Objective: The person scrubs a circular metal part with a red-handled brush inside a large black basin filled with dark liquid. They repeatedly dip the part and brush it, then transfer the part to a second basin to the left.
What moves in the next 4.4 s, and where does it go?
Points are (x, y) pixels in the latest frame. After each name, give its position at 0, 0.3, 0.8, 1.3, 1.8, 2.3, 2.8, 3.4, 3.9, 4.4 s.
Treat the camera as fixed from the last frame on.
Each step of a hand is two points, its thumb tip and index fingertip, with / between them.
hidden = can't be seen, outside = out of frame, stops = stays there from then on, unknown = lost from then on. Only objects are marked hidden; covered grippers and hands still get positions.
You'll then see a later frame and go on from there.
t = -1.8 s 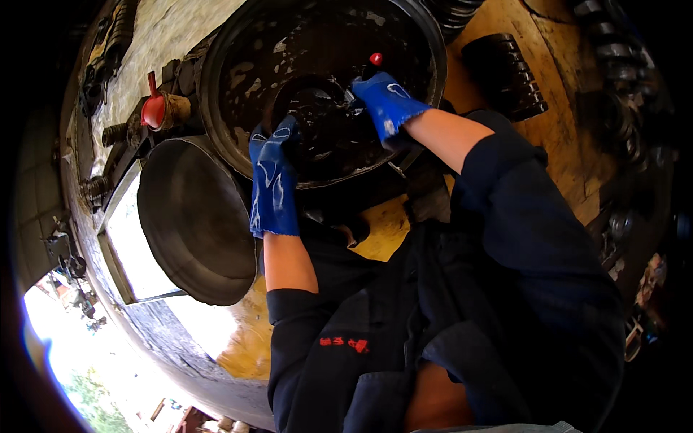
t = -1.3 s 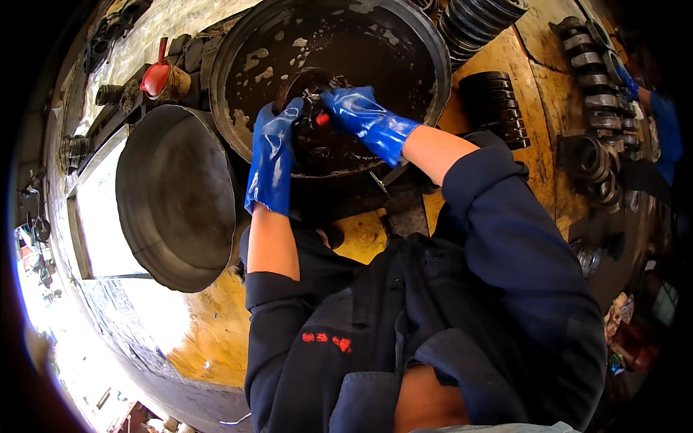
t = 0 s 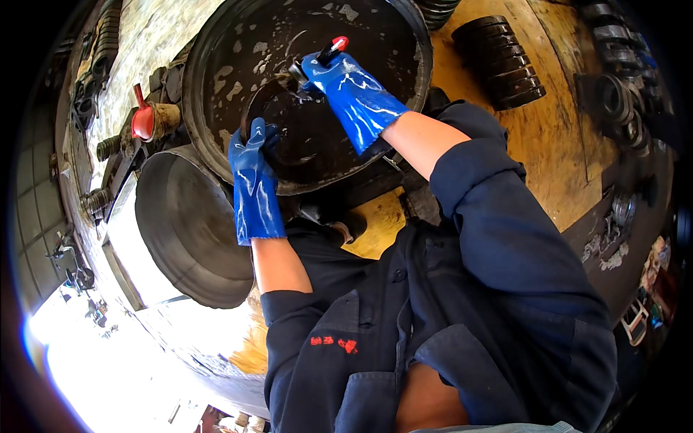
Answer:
red-tipped cleaning brush: (314, 63) (295, 64) (338, 72) (327, 68) (326, 70) (324, 72) (292, 69) (322, 160) (312, 99) (325, 101)
dark semicircular metal part: (265, 114) (262, 119) (268, 113) (267, 112) (264, 116) (267, 114) (266, 123) (268, 125) (268, 119) (284, 119)
left hand: (260, 120)/(256, 119) (258, 123)/(250, 125) (260, 121)/(254, 124) (265, 118)/(260, 118) (268, 116)/(263, 115) (262, 119)/(259, 121) (229, 125)/(253, 112) (232, 117)/(259, 109) (240, 114)/(269, 115) (257, 111)/(274, 119)
right hand: (303, 64)/(304, 72) (290, 63)/(287, 75) (326, 68)/(331, 80) (328, 63)/(327, 70) (321, 64)/(322, 72) (318, 71)/(325, 79) (287, 67)/(286, 80) (314, 163)/(308, 158) (308, 100)/(308, 92) (314, 117)/(313, 116)

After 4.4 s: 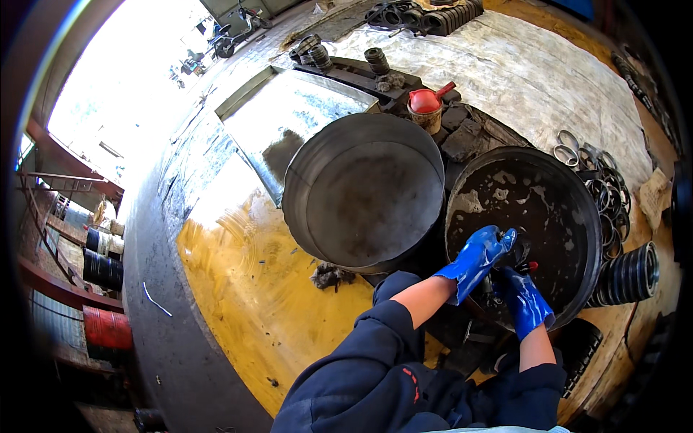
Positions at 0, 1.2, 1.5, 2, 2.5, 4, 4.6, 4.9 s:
red-tipped cleaning brush: (513, 268) (580, 249) (583, 252) (569, 246) (543, 257) (517, 242) (525, 260) (507, 244)
dark semicircular metal part: (509, 252) (507, 256) (512, 259) (502, 241) (503, 248) (473, 235) (484, 230) (480, 226)
left hand: (515, 234)/(500, 242) (513, 254)/(507, 246) (503, 265)/(509, 252) (484, 250)/(481, 252) (500, 240)/(519, 234) (479, 243)/(481, 225) (479, 233)/(480, 225) (478, 232)/(479, 219)
right hand: (500, 266)/(497, 264) (568, 260)/(564, 253) (574, 259)/(570, 254) (554, 265)/(556, 258) (533, 272)/(529, 278) (517, 239)/(512, 228) (527, 252)/(521, 256) (497, 240)/(494, 247)

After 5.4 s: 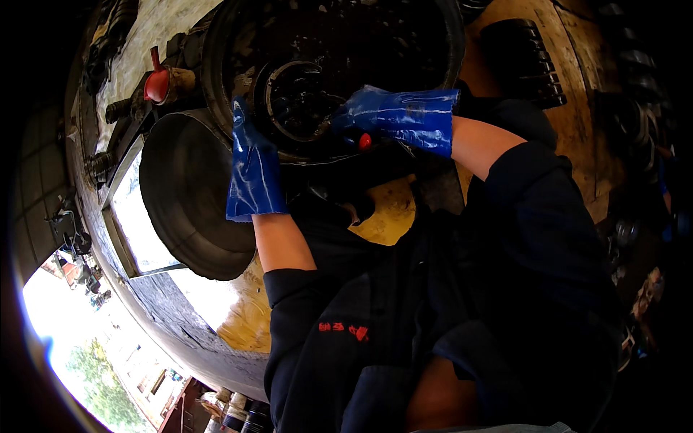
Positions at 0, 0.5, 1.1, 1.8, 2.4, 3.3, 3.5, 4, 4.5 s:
red-tipped cleaning brush: (346, 130) (302, 57) (318, 70) (325, 74) (300, 112) (316, 86) (285, 95) (336, 54) (343, 49)
left hand: (266, 110)/(255, 98) (266, 114)/(254, 102) (265, 112)/(253, 99) (265, 115)/(251, 101) (261, 115)/(247, 100) (257, 114)/(242, 98) (255, 115)/(240, 100) (254, 110)/(238, 93) (253, 110)/(238, 93)
right hand: (350, 134)/(334, 135) (296, 73)/(299, 81) (302, 75)/(307, 86) (321, 92)/(320, 95) (299, 116)/(292, 106) (303, 101)/(294, 96) (277, 107)/(270, 101) (329, 51)/(330, 60) (328, 47)/(333, 59)

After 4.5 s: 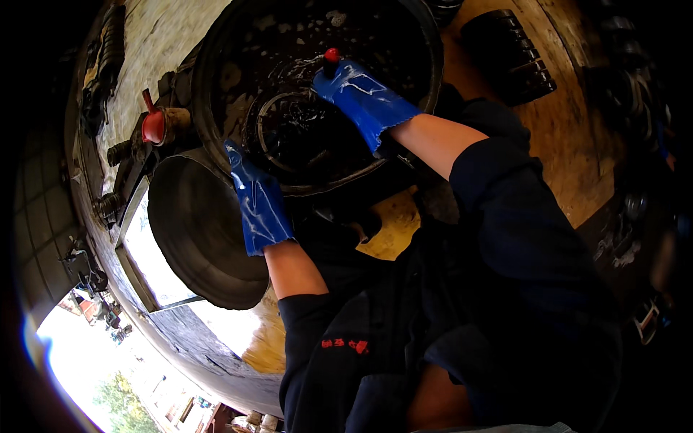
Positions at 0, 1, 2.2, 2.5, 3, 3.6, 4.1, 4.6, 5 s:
red-tipped cleaning brush: (326, 74) (309, 71) (304, 142) (332, 151) (328, 153) (317, 165) (338, 137) (287, 71) (319, 168)
left hand: (247, 145)/(231, 130) (244, 153)/(228, 137) (246, 159)/(228, 141) (247, 163)/(229, 140) unknown
right hand: (311, 74)/(318, 85) (301, 73)/(311, 78) (294, 157)/(292, 150) (331, 157)/(331, 148) (325, 163)/(326, 154) (321, 171)/(324, 161) (336, 140)/(338, 132) (270, 80)/(276, 77) (314, 173)/(304, 167)

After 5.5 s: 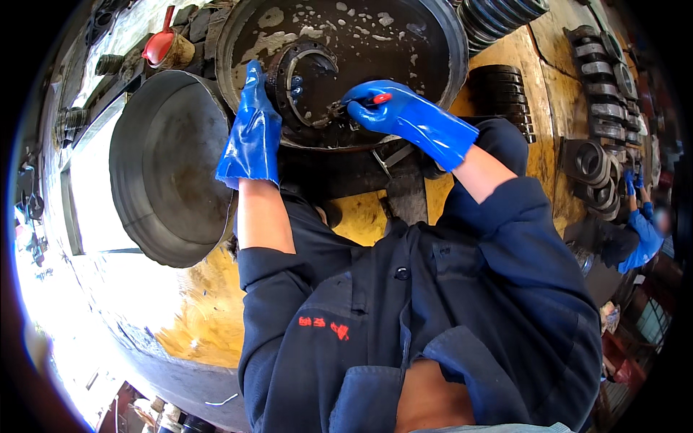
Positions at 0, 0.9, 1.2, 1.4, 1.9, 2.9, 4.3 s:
red-tipped cleaning brush: (354, 106) (371, 35) (361, 61) (376, 50) (393, 51) (346, 55) (362, 33)
dark semicircular metal part: (287, 83) (312, 79) (315, 81) (343, 75) (331, 79) (312, 87) (307, 67)
left hand: (274, 89)/(259, 74) (303, 75)/(297, 68) (328, 65)/(311, 71) (351, 58)/(324, 50) (351, 46)/(340, 50) (321, 80)/(322, 68) (320, 87)/(312, 69)
right hand: (353, 109)/(348, 108) (366, 29)/(358, 40) (352, 62)/(355, 64) (362, 46)/(364, 51) (386, 53)/(385, 57) (341, 59)/(330, 52) (352, 33)/(351, 44)

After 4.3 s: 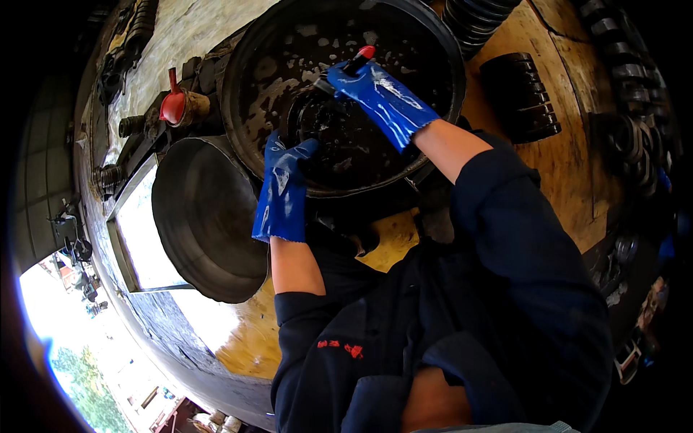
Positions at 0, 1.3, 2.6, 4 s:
red-tipped cleaning brush: (341, 71) (315, 94) (373, 69) (320, 81)
dark semicircular metal part: (299, 124) (296, 143) (314, 128) (293, 132)
left hand: (315, 142)/(305, 124) (308, 142)/(298, 127) (319, 127)/(314, 119) (305, 138)/(298, 131)
right hand: (332, 75)/(334, 86) (309, 94)/(309, 102) (360, 70)/(354, 80) (316, 86)/(317, 96)

